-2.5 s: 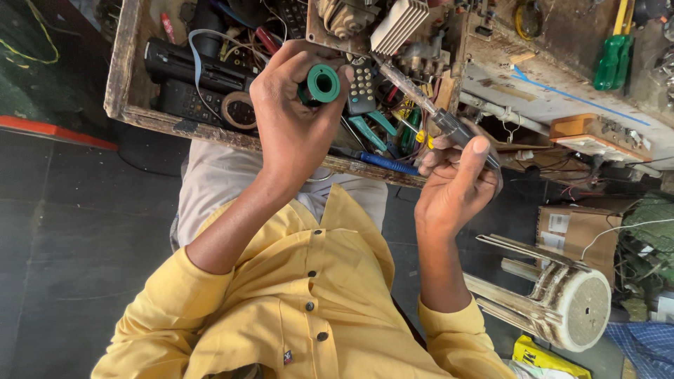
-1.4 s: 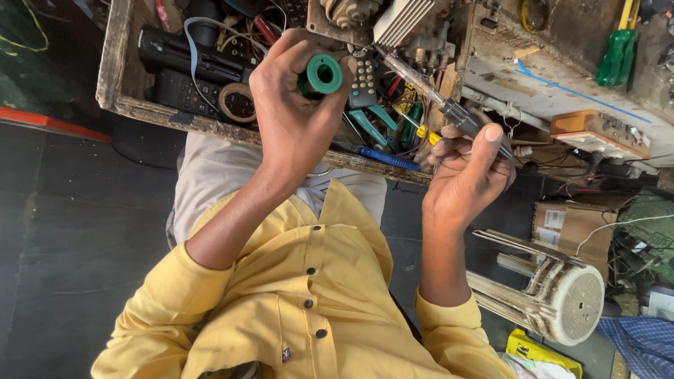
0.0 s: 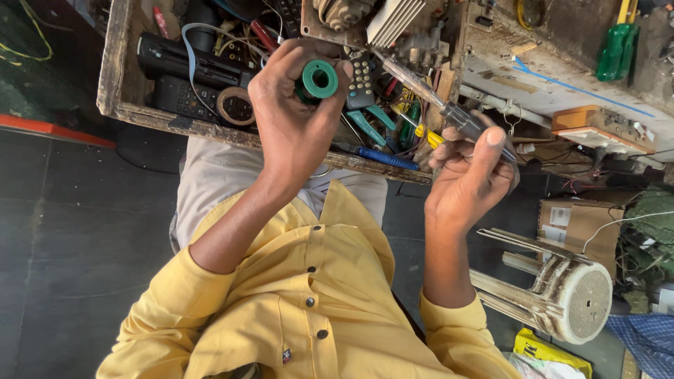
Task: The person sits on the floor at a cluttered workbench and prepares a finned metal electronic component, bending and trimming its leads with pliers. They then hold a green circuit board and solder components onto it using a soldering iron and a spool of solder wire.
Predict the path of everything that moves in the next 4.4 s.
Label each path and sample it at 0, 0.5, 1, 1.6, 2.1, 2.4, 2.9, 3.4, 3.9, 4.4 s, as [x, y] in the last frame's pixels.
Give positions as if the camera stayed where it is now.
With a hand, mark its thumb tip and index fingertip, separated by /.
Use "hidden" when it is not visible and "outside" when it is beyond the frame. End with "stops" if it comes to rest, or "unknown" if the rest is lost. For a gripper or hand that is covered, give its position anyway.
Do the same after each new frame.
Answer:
green solder wire spool: [318, 80] [334, 79] [336, 78] [339, 78] [336, 80] [333, 71] [327, 86] [342, 52] [359, 12] outside
black-handled soldering iron: [448, 109] [447, 111] [447, 109] [448, 111] [449, 112] [446, 112] [453, 112] [480, 124] [511, 129] [560, 136]
dusty circuit board with finned heat sink: [379, 19] [379, 19] [379, 19] [379, 19] [379, 19] [379, 19] [412, 40] [428, 33] [464, 8] outside
left hand: [346, 68]/[334, 70] [358, 68]/[345, 66] [358, 65]/[347, 65] [361, 65]/[348, 64] [360, 66]/[346, 63] [356, 56]/[347, 43] [351, 74]/[337, 60] [342, 62]/[353, 53] [371, 14]/outside outside
right hand: [499, 136]/[474, 117] [496, 140]/[476, 119] [496, 139]/[473, 118] [495, 140]/[474, 118] [495, 143]/[477, 119] [495, 141]/[474, 120] [499, 142]/[472, 131] [529, 156]/[505, 139] [567, 163]/[532, 149] [627, 173]/[582, 160]

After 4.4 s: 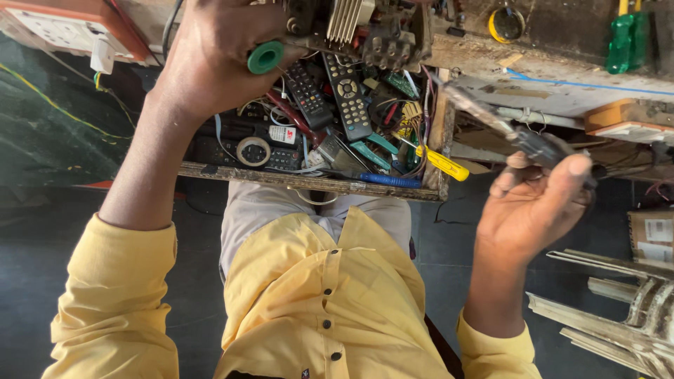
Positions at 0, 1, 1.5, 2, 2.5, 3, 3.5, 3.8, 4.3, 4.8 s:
green solder wire spool: [265, 57] [212, 60] [196, 48] [214, 65] [215, 76] [240, 93] [220, 46] [226, 9] outside outside
black-handled soldering iron: [516, 137] [432, 134] [430, 130] [438, 128] [566, 54] outside [564, 17] [525, 78] [509, 79] [504, 80]
dusty circuit board with finned heat sink: [363, 26] [313, 18] outside outside [323, 8] [341, 5] [368, 31] [367, 36] stops
left hand: [285, 56]/[260, 50] [243, 32]/[234, 49] [245, 16]/[211, 36] [263, 36]/[237, 45] [259, 55]/[238, 29] [277, 62]/[260, 48] [262, 29]/[249, 23] [272, 0]/[238, 23] outside outside
right hand: [587, 164]/[545, 157] [487, 157]/[466, 145] [485, 154]/[461, 143] [494, 153]/[475, 138] [577, 116]/[597, 78] outside [439, 82]/[530, 44] [403, 118]/[496, 99] [399, 114]/[482, 100] [400, 116]/[482, 98]

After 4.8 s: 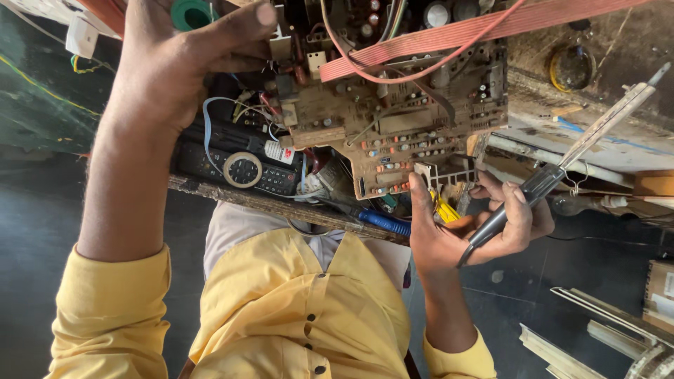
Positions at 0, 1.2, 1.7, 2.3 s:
green solder wire spool: [194, 16] [167, 90] [333, 271] [293, 249]
black-handled soldering iron: [558, 171] [593, 227] [427, 242] [415, 230]
left hand: [258, 16]/outside [217, 114]/[212, 93] [347, 300]/[340, 270] [318, 289]/[312, 261]
right hand: [414, 175]/[522, 190] [492, 248]/[559, 252] [372, 268]/[422, 301] [392, 299]/[433, 267]

